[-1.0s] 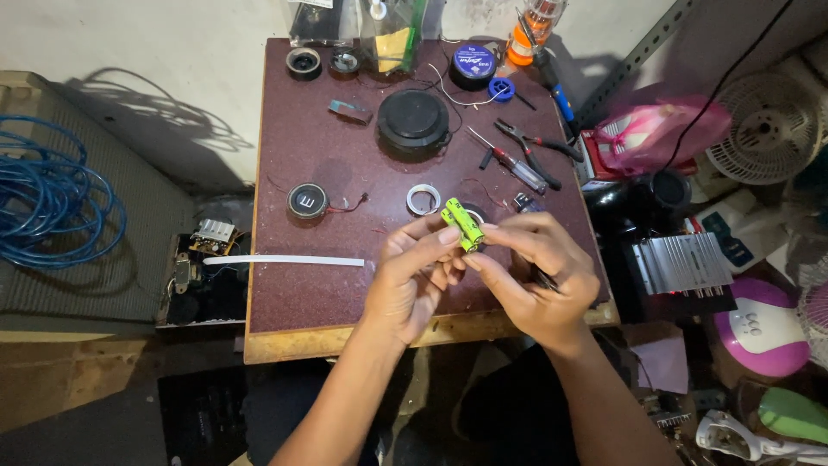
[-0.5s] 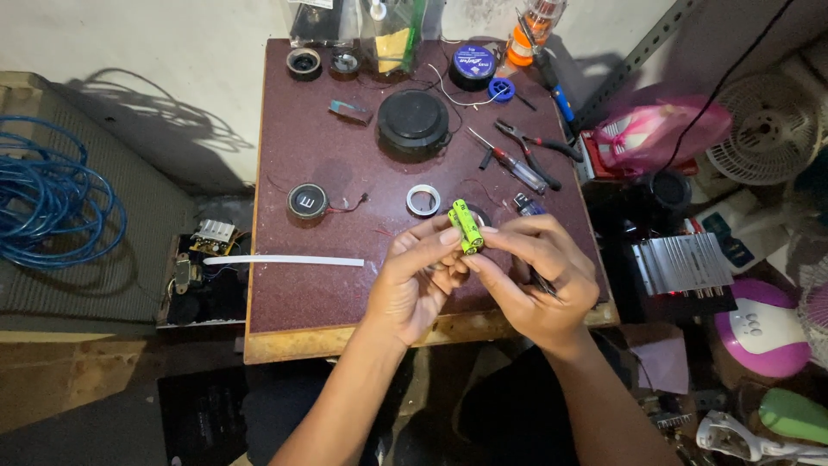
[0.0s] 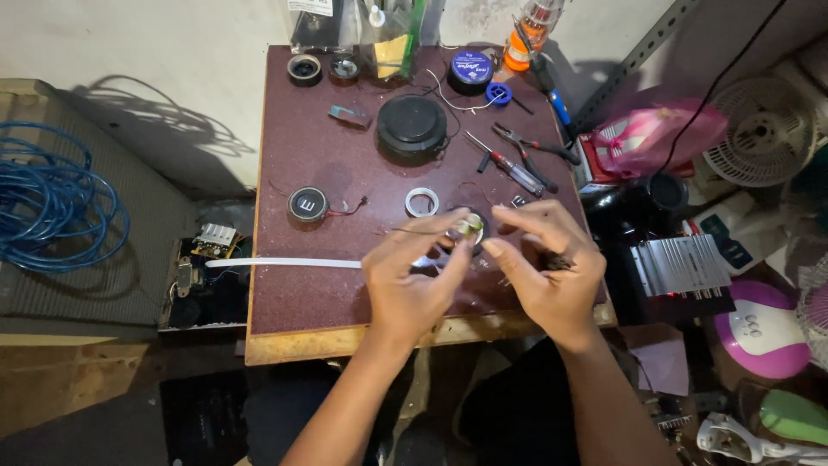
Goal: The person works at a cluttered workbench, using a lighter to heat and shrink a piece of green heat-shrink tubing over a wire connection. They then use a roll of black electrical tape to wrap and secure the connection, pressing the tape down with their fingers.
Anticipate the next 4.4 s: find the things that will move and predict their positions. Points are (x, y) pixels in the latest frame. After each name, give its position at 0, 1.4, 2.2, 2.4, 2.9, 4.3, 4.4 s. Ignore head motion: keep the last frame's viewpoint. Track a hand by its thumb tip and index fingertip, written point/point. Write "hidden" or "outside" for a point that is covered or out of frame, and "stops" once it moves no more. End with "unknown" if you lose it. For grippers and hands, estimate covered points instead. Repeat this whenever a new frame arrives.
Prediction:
thin dark metal blade tool: (556, 263) (513, 241) (524, 231) (534, 222) hidden (475, 244) (474, 244)
left hand: (473, 237)/(474, 219) (452, 241)/(459, 235) (456, 238)/(462, 236) stops
right hand: (486, 231)/(493, 210) (477, 230)/(471, 224) (494, 221)/(492, 200) (533, 223)/(501, 198) (500, 239)/(493, 217) (481, 246)/(475, 237) (478, 245)/(473, 237)

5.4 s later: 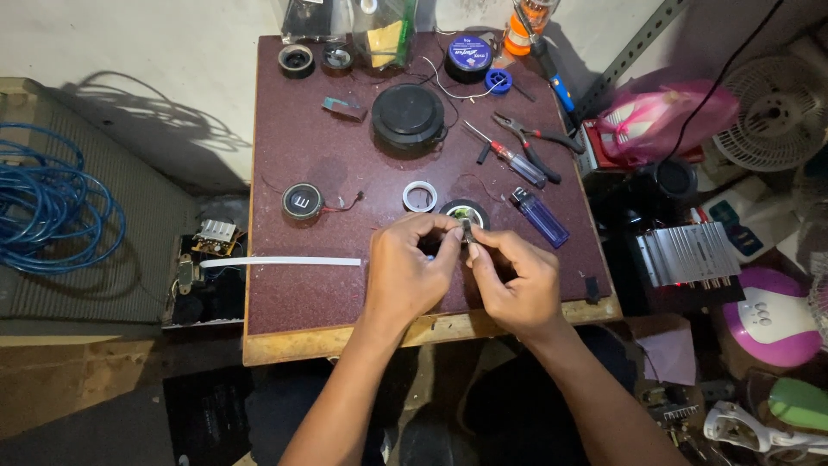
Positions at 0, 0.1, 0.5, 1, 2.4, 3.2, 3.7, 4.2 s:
thin dark metal blade tool: (471, 237) (471, 237) (475, 240) (473, 241) (473, 242) (501, 214) (518, 234) (517, 259)
left hand: (455, 230)/(460, 235) (455, 230)/(460, 235) (455, 228)/(462, 229) (455, 229)/(460, 232) (455, 229)/(460, 230) (454, 230)/(462, 232) (453, 218)/(461, 213) (454, 227)/(459, 224)
right hand: (475, 244)/(467, 233) (476, 243)/(468, 234) (481, 241)/(476, 227) (480, 240)/(473, 230) (476, 247)/(469, 232) (470, 238)/(465, 204) (461, 234)/(463, 216) (465, 229)/(467, 219)

